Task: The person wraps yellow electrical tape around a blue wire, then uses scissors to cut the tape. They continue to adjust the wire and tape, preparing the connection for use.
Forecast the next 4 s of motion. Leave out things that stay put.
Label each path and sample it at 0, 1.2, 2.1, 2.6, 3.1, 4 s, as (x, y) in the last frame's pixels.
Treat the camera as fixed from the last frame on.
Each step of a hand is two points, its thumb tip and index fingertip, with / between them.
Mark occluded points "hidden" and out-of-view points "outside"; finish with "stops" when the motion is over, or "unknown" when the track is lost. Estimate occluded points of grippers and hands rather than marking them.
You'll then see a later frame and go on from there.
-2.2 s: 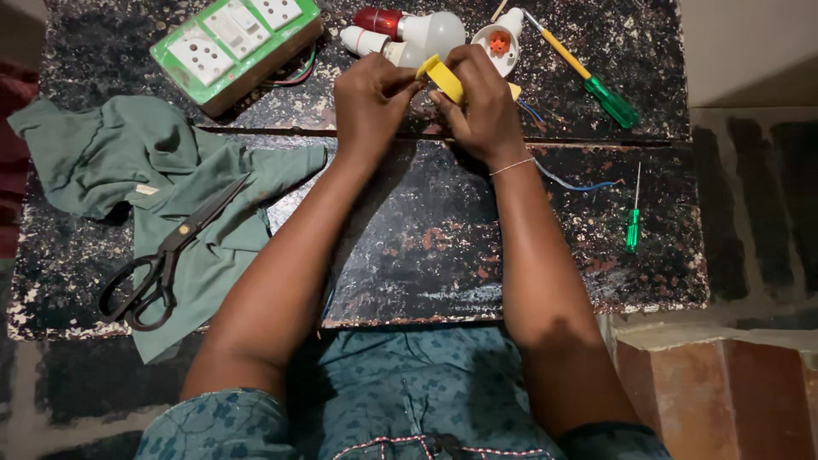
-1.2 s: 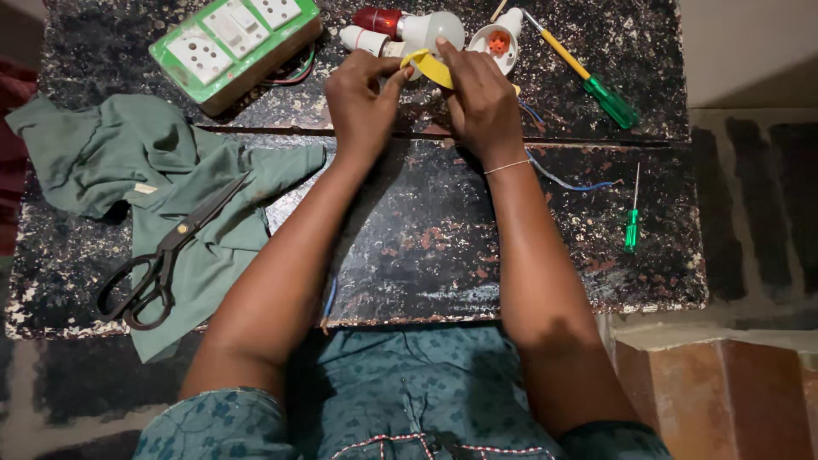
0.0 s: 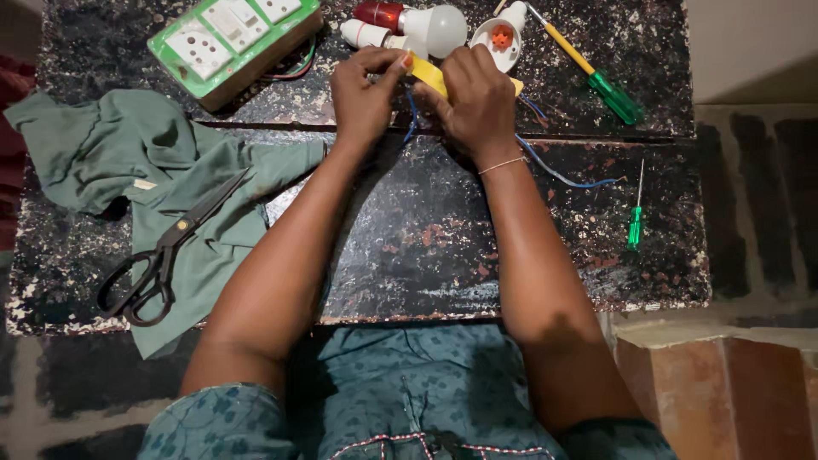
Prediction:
yellow electrical tape roll: (431, 77) (434, 67) (427, 80) (405, 81) (418, 65) (392, 68)
blue wire: (412, 128) (386, 157) (436, 221) (447, 215) (458, 214) (454, 215)
left hand: (404, 60)/(404, 54) (383, 56)/(410, 52) (408, 64)/(406, 52) (379, 55)/(375, 15) (411, 68)/(413, 55) (405, 65)/(404, 62)
right hand: (411, 87)/(447, 76) (425, 76)/(452, 54) (443, 75)/(445, 70) (446, 69)/(446, 64) (451, 69)/(455, 62) (449, 67)/(454, 63)

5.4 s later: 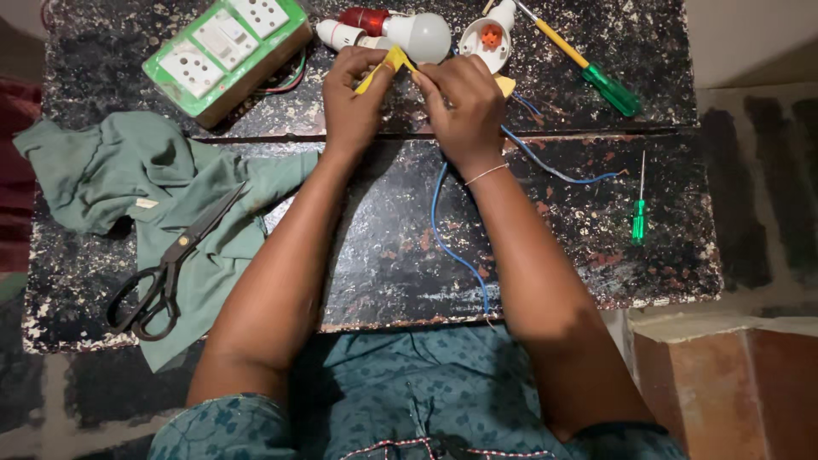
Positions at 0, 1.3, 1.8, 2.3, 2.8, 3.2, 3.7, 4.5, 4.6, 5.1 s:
yellow electrical tape roll: (373, 77) (423, 62) (439, 51) (437, 58) (430, 59) (435, 62) (445, 60) (421, 76) (421, 78) (434, 70)
blue wire: (433, 215) (434, 209) (411, 204) (408, 143) (407, 70) (406, 119) (313, 191) (303, 191) (303, 190) (310, 191)
left hand: (387, 66)/(388, 59) (412, 90)/(409, 59) (403, 71)/(395, 55) (408, 74)/(410, 55) (413, 80)/(396, 54) (407, 76)/(401, 63) (425, 88)/(416, 68) (385, 73)/(392, 73) (386, 72)/(398, 75) (416, 89)/(409, 60)
right hand: (419, 76)/(425, 71) (432, 86)/(437, 28) (441, 94)/(456, 15) (437, 88)/(442, 32) (439, 77)/(438, 40) (439, 78)/(434, 51) (459, 77)/(442, 48) (429, 98)/(414, 64) (428, 99)/(417, 62) (442, 92)/(432, 47)

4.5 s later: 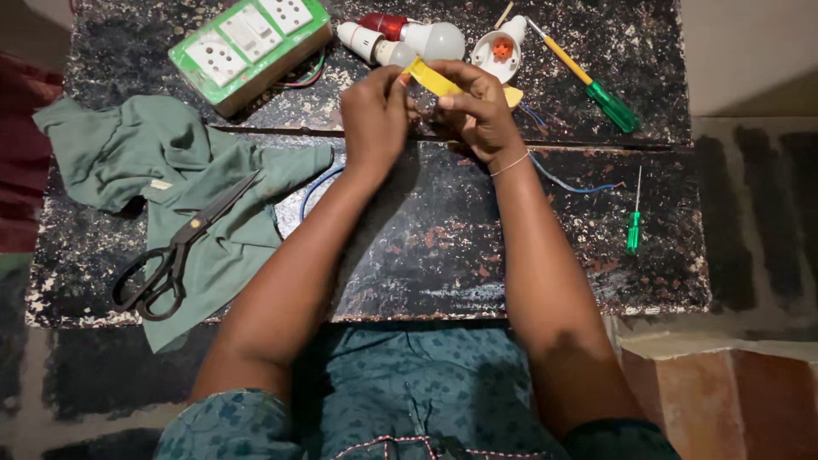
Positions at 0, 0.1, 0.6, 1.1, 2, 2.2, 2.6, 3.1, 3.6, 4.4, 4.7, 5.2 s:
yellow electrical tape roll: (437, 80) (437, 82) (450, 75) (434, 82) (434, 85) (437, 82) (450, 83) (467, 79) (439, 82) (444, 81) (431, 91) (436, 100)
blue wire: (314, 187) (314, 186) (322, 187) (313, 185) (313, 187) (315, 187) (318, 180) (402, 138) (403, 120) (397, 137) (302, 195) (305, 191)
left hand: (402, 76)/(409, 76) (403, 75)/(414, 79) (433, 93)/(427, 64) (405, 79)/(380, 67) (404, 70)/(401, 67) (408, 68)/(403, 67) (407, 66)/(405, 57) (424, 93)/(410, 47) (402, 72)/(404, 71) (413, 88)/(422, 97) (396, 81)/(394, 91) (399, 84)/(381, 102)
right hand: (444, 102)/(430, 68) (443, 104)/(433, 67) (456, 97)/(449, 53) (442, 106)/(435, 60) (417, 105)/(428, 63) (422, 101)/(434, 59) (435, 95)/(448, 63) (458, 80)/(456, 62) (439, 90)/(432, 71) (448, 88)/(435, 64) (420, 102)/(430, 72) (416, 117)/(432, 78)

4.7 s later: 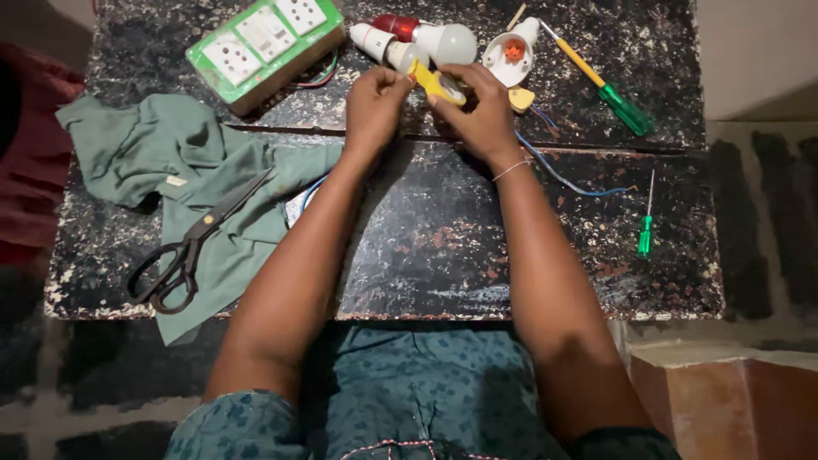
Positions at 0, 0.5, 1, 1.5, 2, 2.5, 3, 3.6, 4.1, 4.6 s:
yellow electrical tape roll: (444, 88) (448, 97) (450, 87) (448, 84) (448, 84) (448, 84) (431, 69) (409, 51) (357, 27) (351, 38)
blue wire: (313, 190) (316, 186) (343, 174) (343, 174) (343, 174) (343, 174) (423, 138) (413, 103) (377, 78) (353, 76)
large black scissors: (203, 226) (203, 226) (203, 226) (206, 225) (187, 135) (404, 36) (450, 62) (437, 58) (413, 61) (424, 65)
left hand: (408, 78)/(406, 88) (411, 81)/(393, 99) (277, 141)/(241, 157) (220, 238)/(188, 231) (211, 165)/(178, 184) (397, 15)/(416, 32) (402, 45)/(397, 58) (399, 54)/(397, 53) (345, 25)/(347, 27) (332, 17)/(326, 17)
right hand: (432, 100)/(443, 69) (428, 114)/(445, 76) (461, 66)/(472, 66) (473, 65)/(478, 76) (464, 73)/(469, 77) (438, 104)/(425, 86) (448, 105)/(438, 78) (442, 100)/(435, 97) (469, 80)/(435, 120) (483, 77)/(451, 124)

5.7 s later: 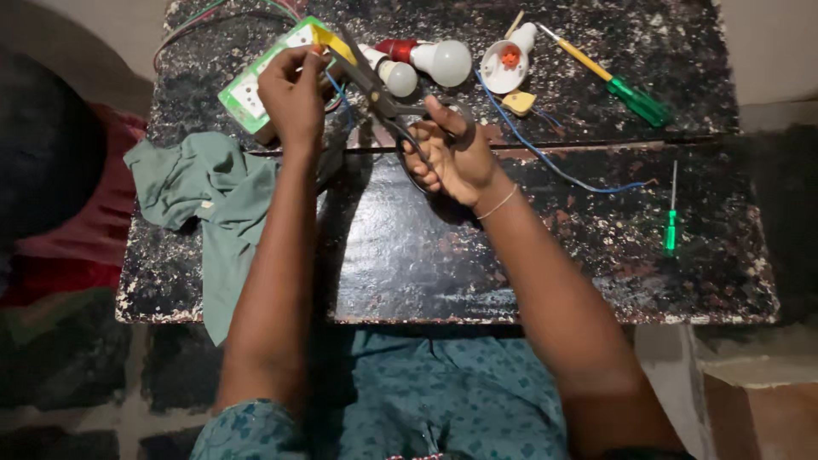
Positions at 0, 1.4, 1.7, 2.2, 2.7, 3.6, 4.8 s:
yellow electrical tape roll: (340, 51) (363, 65) (376, 78) (365, 58) (378, 71) (374, 58) (353, 57)
blue wire: (345, 105) (354, 116) (356, 112) (354, 118) (359, 120) stops
large black scissors: (378, 98) (365, 102) stops
left hand: (313, 50)/(319, 51) (331, 73)/(329, 74) (340, 75)/(341, 78) (332, 72)/(334, 80) (341, 78)/(344, 85) (335, 78)/(338, 82) (334, 81)/(332, 85)
right hand: (436, 96)/(412, 149) (414, 119)/(405, 151) (409, 124)/(399, 150) (408, 126)/(390, 155) (406, 125)/(390, 155) (399, 127)/(391, 155) (399, 128)/(395, 154)

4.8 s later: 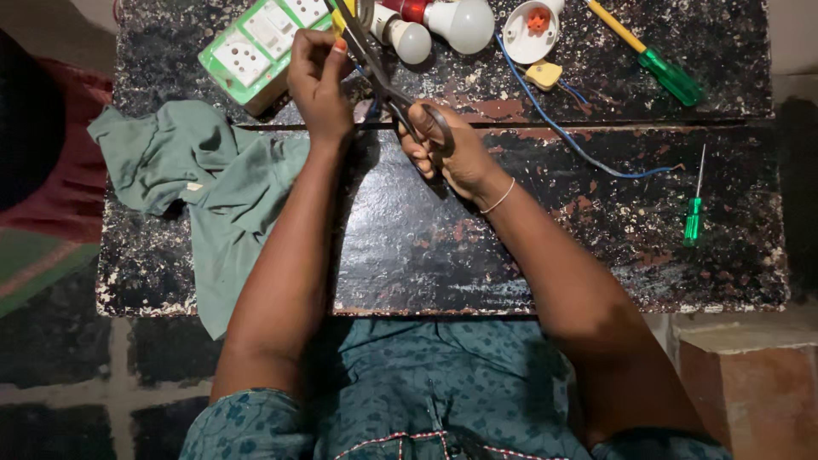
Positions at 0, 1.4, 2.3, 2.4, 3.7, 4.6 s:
yellow electrical tape roll: (359, 13) (343, 64) stops
blue wire: (373, 102) (346, 65) (390, 94) (391, 93) (433, 120) (434, 139)
large black scissors: (378, 79) (735, 34) (705, 57) (684, 43) stops
left hand: (338, 42)/(336, 47) (306, 25)/(310, 26) (368, 36)/(373, 27) (368, 35)/(374, 28) (430, 66)/(436, 63) (438, 84)/(449, 82)
right hand: (418, 105)/(408, 134) (690, 60)/(709, 34) (750, 82)/(740, 87) (755, 79)/(745, 86) (444, 73)/(445, 55) (440, 74)/(427, 64)

